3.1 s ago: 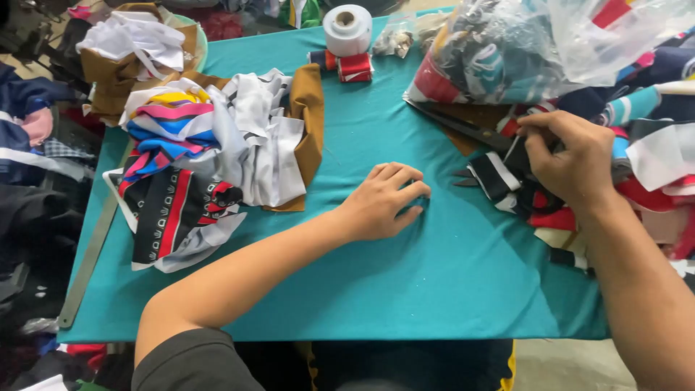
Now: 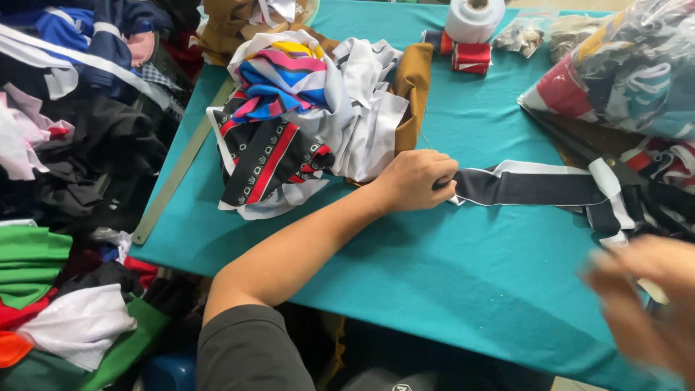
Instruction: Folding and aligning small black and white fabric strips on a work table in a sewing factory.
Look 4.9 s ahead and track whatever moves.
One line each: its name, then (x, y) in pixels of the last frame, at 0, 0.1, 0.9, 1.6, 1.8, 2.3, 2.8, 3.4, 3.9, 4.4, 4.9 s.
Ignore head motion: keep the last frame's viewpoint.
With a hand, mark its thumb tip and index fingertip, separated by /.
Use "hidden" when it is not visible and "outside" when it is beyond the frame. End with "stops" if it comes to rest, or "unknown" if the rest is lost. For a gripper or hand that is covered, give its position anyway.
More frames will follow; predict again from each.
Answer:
black fabric strip with white edges: (529, 186) (524, 184) (497, 145) (497, 177) (484, 201) (507, 169) (490, 172) (497, 150) (520, 120) (536, 71) (513, 162)
left hand: (451, 179)/(435, 182) (451, 180)/(435, 181) (458, 179)/(461, 172) (492, 186)/(494, 180) (478, 159)/(538, 145) (487, 140)/(494, 143) (479, 159)/(469, 169) (443, 124)/(431, 138) (470, 134)/(444, 144) (481, 133)/(460, 135) (487, 151)/(496, 150)
right hand: (578, 252)/(568, 208) (566, 221)/(543, 204) (535, 112)/(515, 107) (498, 206)/(494, 201) (510, 199)/(504, 196) (542, 179)/(539, 152) (495, 184)/(497, 182) (494, 145)/(488, 144) (542, 96)/(540, 113) (557, 46)/(560, 56) (511, 151)/(496, 154)

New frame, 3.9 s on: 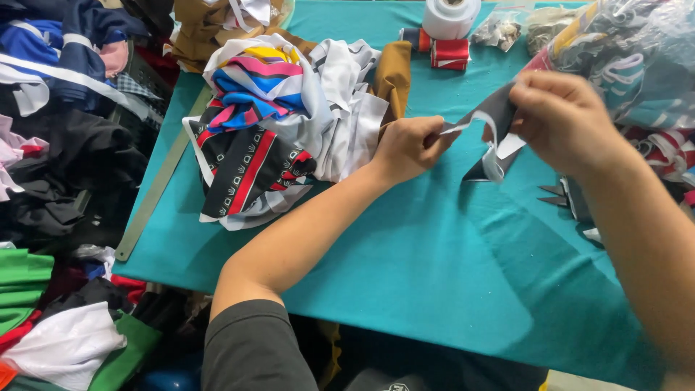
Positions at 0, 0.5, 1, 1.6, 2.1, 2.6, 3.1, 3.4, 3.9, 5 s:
black fabric strip with white edges: (496, 117) (510, 67) (491, 160) (485, 176) (487, 167) (483, 165) (467, 144) (468, 155) (485, 191) (481, 193)
left hand: (449, 133)/(424, 144) (458, 132)/(439, 135) (464, 150)/(473, 149) (467, 163)/(482, 156) (469, 167)/(455, 171) (468, 144)/(463, 179) (435, 111)/(452, 140) (409, 107)/(412, 127) (481, 194)/(500, 150) (484, 191)/(488, 164)
right hand: (515, 93)/(514, 111) (529, 42)/(532, 51) (489, 149)/(475, 152) (494, 191)/(489, 176) (492, 186)/(480, 158) (467, 184)/(468, 171) (487, 180)/(494, 190) (498, 185)/(488, 168) (483, 192)/(481, 202) (482, 190)/(481, 192)

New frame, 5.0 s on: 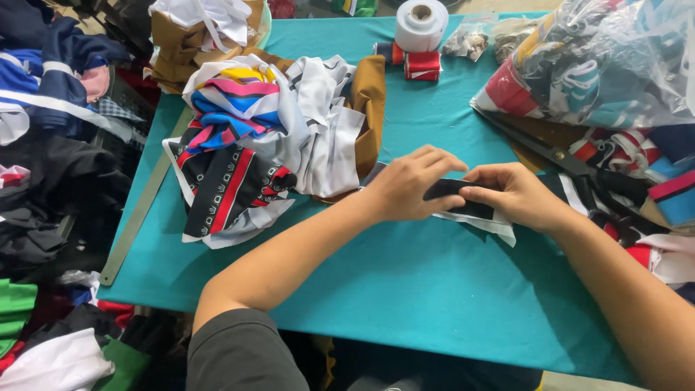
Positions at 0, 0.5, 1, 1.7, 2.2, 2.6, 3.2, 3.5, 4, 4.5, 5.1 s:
black fabric strip with white edges: (456, 199) (451, 192) (440, 190) (437, 187) (439, 187) (445, 192) (441, 193) (438, 196) (441, 195) (454, 179) (454, 180)
left hand: (459, 197)/(460, 171) (446, 182)/(449, 169) (445, 176)/(454, 171) (444, 169)/(450, 166) (447, 168)/(444, 164) (455, 184)/(453, 176) (453, 179)/(449, 167) (452, 182)/(450, 167) (452, 179)/(452, 165) (451, 188)/(454, 177) (402, 213)/(379, 216)
right hand: (457, 196)/(456, 197) (461, 193)/(460, 193) (460, 190)/(458, 183) (462, 192)/(464, 176) (467, 172)/(468, 168) (468, 174)/(459, 172) (455, 186)/(451, 186) (452, 189)/(453, 189) (463, 177)/(462, 187) (501, 151)/(497, 151) (529, 137)/(525, 132)

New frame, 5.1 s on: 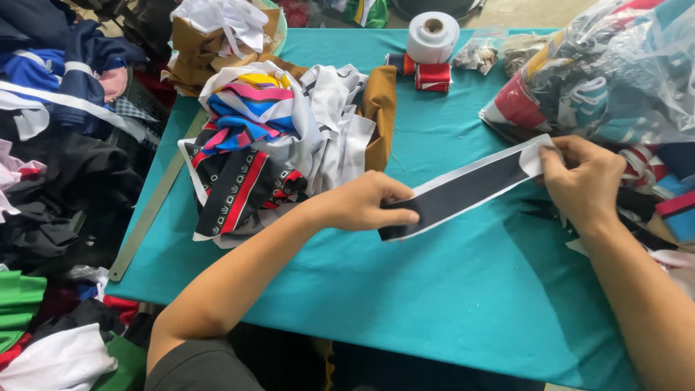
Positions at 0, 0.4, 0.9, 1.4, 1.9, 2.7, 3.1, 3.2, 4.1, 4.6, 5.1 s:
black fabric strip with white edges: (467, 189) (461, 188) (457, 192) (460, 193) (465, 192) (485, 182) (462, 192) (457, 193) (406, 215) (439, 196) (421, 207)
left hand: (416, 219)/(393, 222) (385, 218)/(382, 219) (385, 221)/(384, 213) (381, 230)/(385, 207) (413, 229)/(411, 220) (482, 190)/(483, 157) (408, 212)/(403, 197) (399, 215)/(395, 202) (388, 217)/(385, 209) (381, 210)/(384, 202) (397, 231)/(391, 209)
right hand: (542, 149)/(538, 144) (543, 153)/(538, 150) (542, 151)/(538, 146) (541, 155)/(538, 150) (543, 154)/(537, 151) (547, 153)/(539, 150) (541, 150)/(536, 149) (529, 153)/(525, 148) (425, 194)/(425, 199) (396, 217)/(403, 223) (463, 182)/(464, 180)

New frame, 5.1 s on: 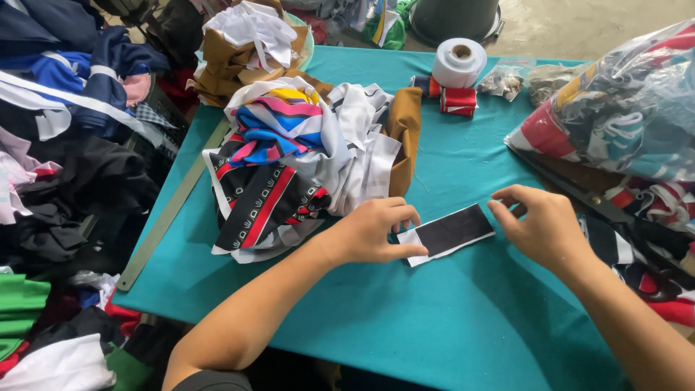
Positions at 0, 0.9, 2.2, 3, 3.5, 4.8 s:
black fabric strip with white edges: (448, 232) (462, 232) (510, 220) (480, 234) (483, 231) (491, 228)
left hand: (423, 256)/(416, 233) (428, 262)/(427, 241) (498, 278)/(519, 239) (460, 268)/(457, 257) (453, 276)/(458, 257) (446, 252)/(464, 244)
right hand: (489, 208)/(490, 207) (499, 214)/(498, 214) (532, 212)/(533, 210) (502, 218)/(505, 214) (513, 209)/(515, 203) (526, 209)/(525, 208)

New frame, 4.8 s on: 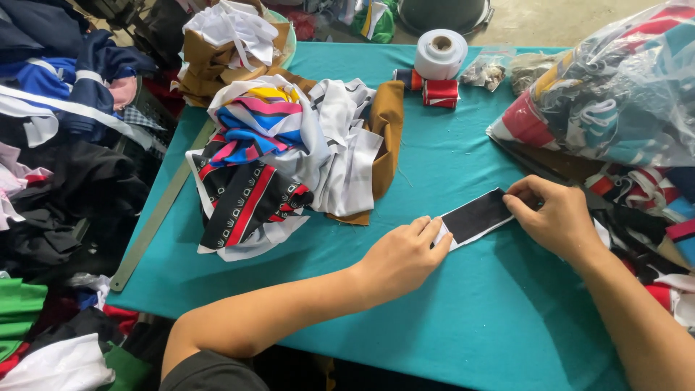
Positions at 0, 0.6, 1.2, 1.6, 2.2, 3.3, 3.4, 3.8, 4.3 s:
black fabric strip with white edges: (472, 218) (478, 216) (498, 204) (480, 216) (448, 230) (452, 231) (450, 232) (447, 231) (443, 226)
left hand: (428, 244)/(445, 235) (463, 251)/(458, 253) (494, 227)/(502, 218) (455, 283)/(478, 238) (430, 224)/(431, 214) (439, 244)/(445, 221) (440, 245)/(445, 221) (439, 243)/(451, 205) (438, 225)/(446, 215)
right hand: (507, 198)/(507, 197) (508, 201)/(509, 201) (509, 200)/(508, 200) (508, 199)/(509, 196) (465, 218)/(466, 215) (469, 218)/(476, 208) (464, 221)/(470, 211) (459, 222)/(460, 211) (457, 226)/(455, 222)

